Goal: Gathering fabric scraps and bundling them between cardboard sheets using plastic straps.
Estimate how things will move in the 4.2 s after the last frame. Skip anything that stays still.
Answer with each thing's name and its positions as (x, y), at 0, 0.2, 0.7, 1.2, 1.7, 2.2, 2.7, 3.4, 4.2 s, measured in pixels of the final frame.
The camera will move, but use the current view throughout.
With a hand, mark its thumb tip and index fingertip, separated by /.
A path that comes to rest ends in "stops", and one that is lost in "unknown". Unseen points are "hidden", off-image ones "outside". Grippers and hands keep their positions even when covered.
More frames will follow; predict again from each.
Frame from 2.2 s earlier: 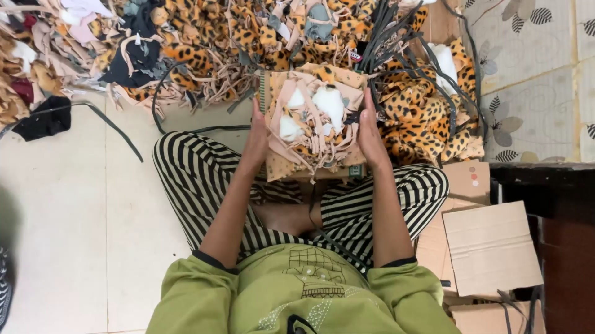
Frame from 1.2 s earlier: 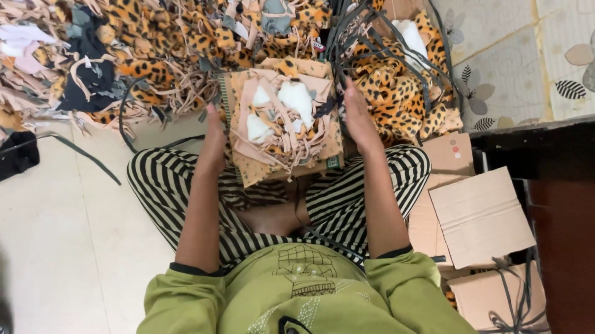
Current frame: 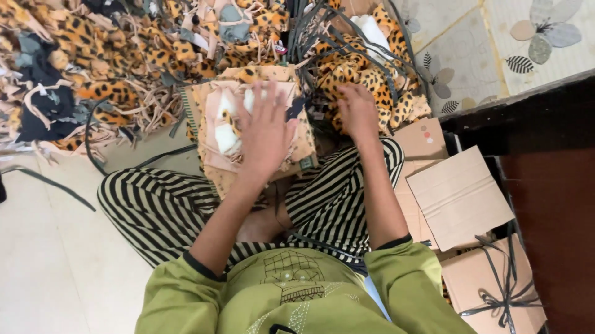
triangular leopard-print fabric piece: hidden (366, 108) (378, 86) (353, 103) (260, 127) (235, 120) (233, 106) (239, 98) (241, 99)
left hand: (299, 119)/(284, 92) (348, 117)/(347, 107) (377, 81)/(374, 85) (344, 96)/(351, 76) (229, 124)/(238, 105) (202, 110)/(201, 101) (190, 101)/(179, 94) (252, 114)/(235, 88) (345, 128)/(344, 114)
right hand: (338, 99)/(337, 88) (353, 111)/(368, 91) (380, 103)/(384, 89) (404, 94)/(397, 82) (322, 92)/(321, 90) (286, 85)/(285, 67) (283, 73)/(278, 63) (252, 111)/(247, 86) (365, 115)/(365, 114)

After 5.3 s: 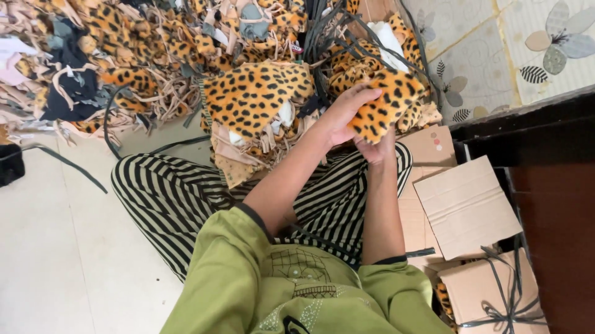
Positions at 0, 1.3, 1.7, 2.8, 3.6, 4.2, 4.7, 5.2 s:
broad leopard-print fabric piece: (386, 104) (267, 137) (260, 139) (261, 150) stops
narrow leopard-print fabric piece: hidden hidden hidden (386, 115) (330, 110) (304, 109) (310, 109) (309, 105)
left hand: (381, 95)/(378, 94) (269, 147)/(250, 112) (249, 128)/(233, 101) (356, 95)/(354, 93) (316, 71)/(315, 72) (292, 78)/(293, 79) (299, 80)/(313, 72) (303, 76)/(315, 72)
right hand: (396, 95)/(364, 89) (284, 137)/(282, 113) (273, 139)/(272, 112) (400, 120)/(400, 110) (336, 134)/(331, 129) (314, 150)/(305, 149) (323, 151)/(303, 148) (309, 107)/(321, 90)

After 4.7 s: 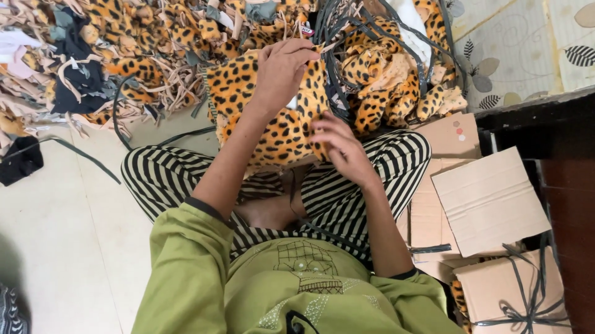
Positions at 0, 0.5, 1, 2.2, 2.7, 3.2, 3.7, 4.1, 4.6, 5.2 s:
leopard-print fabric scrap: hidden hidden hidden (293, 5) outside outside hidden hidden hidden hidden
small leopard-print fabric strip: hidden hidden hidden hidden hidden hidden hidden (230, 5) (280, 58) (305, 102)
left hand: (304, 67)/(320, 58) (308, 63)/(321, 59) (304, 67)/(306, 52) (316, 93)/(309, 59) (317, 95)/(308, 60) (314, 83)/(305, 58) (214, 39)/(201, 29) (237, 23)/(226, 6) (267, 39)/(261, 37) (294, 79)/(305, 72)
right hand: (330, 144)/(309, 141) (315, 97)/(328, 77) (321, 91)/(330, 74) (281, 22)/(274, 18) outside outside (296, 15)/(287, 6) (244, 1)/outside (300, 59)/(314, 72) (307, 134)/(305, 141)

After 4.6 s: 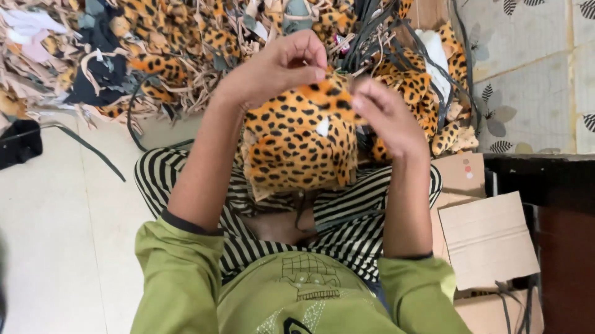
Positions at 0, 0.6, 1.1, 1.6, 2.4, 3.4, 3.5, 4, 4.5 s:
small leopard-print fabric strip: (333, 96) (338, 131) (337, 136) hidden hidden hidden hidden hidden hidden
square creased cardboard sheet: (488, 241) (488, 241) (488, 241) (488, 241) (488, 241) (489, 239) (490, 238) (461, 178) (303, 140)
left hand: (323, 75)/(321, 74) (329, 106)/(341, 102) (341, 107)/(351, 92) (313, 130)/(313, 102) (353, 151)/(363, 129) (468, 216)/(470, 202) (474, 216)/(471, 206) (412, 161)/(409, 150) (254, 152)/(248, 144)
right hand: (354, 100)/(362, 113) (336, 163)/(333, 170) (342, 176)/(351, 185) (307, 129)/(314, 101) (348, 152)/(353, 127) (478, 263)/(511, 272) (480, 264)/(510, 274) (470, 219)/(502, 213) (352, 154)/(365, 129)

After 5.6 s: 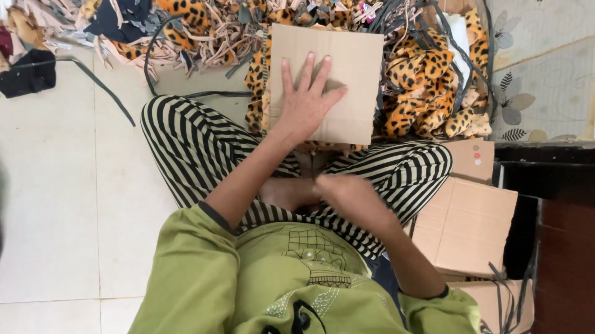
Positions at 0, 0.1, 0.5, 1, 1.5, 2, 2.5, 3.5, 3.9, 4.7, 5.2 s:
dark plastic strap: (314, 181) (328, 149) (336, 90) (341, 64) (341, 64) (341, 64) (342, 51) (353, 45) (345, 53) (350, 43) (363, 58)
left hand: (303, 103)/(343, 91) (323, 108)/(346, 94) (331, 100)/(341, 94) (345, 98)/(344, 87) (343, 105)/(343, 84) (345, 103)/(334, 98) (346, 100)/(339, 91) (347, 66)/(349, 52) (340, 73)/(346, 47) (348, 61)/(345, 36) (364, 85)/(367, 62)
right hand: (317, 189)/(325, 198) (327, 149)/(338, 165) (346, 44)/(350, 57) (285, 19)/(295, 36) outside (316, 37)/(309, 35) outside (371, 56)/(374, 71) (384, 70)/(374, 80) (353, 62)/(356, 65) (350, 90)/(357, 93)

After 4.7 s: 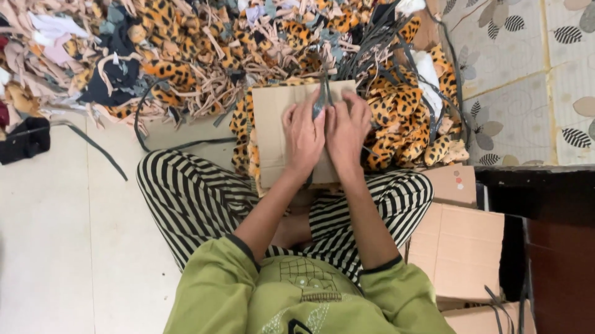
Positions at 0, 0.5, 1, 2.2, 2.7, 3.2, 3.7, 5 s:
dark plastic strap: (322, 100) (333, 115) (333, 137) (321, 120) (314, 121) (305, 121) (311, 127) (309, 127)
left hand: (323, 111)/(318, 90) (340, 131)/(341, 111) (340, 127)/(342, 101) (304, 115)/(303, 110) (287, 146)/(278, 110) (288, 132)/(282, 124) (252, 126)/(255, 131) (257, 124)/(245, 128)
right hand: (330, 107)/(333, 110) (327, 139)/(334, 140) (343, 118)/(341, 95) (368, 113)/(355, 122) (316, 134)/(325, 118) (311, 130)/(311, 125) (334, 129)/(338, 127) (304, 131)/(308, 121)

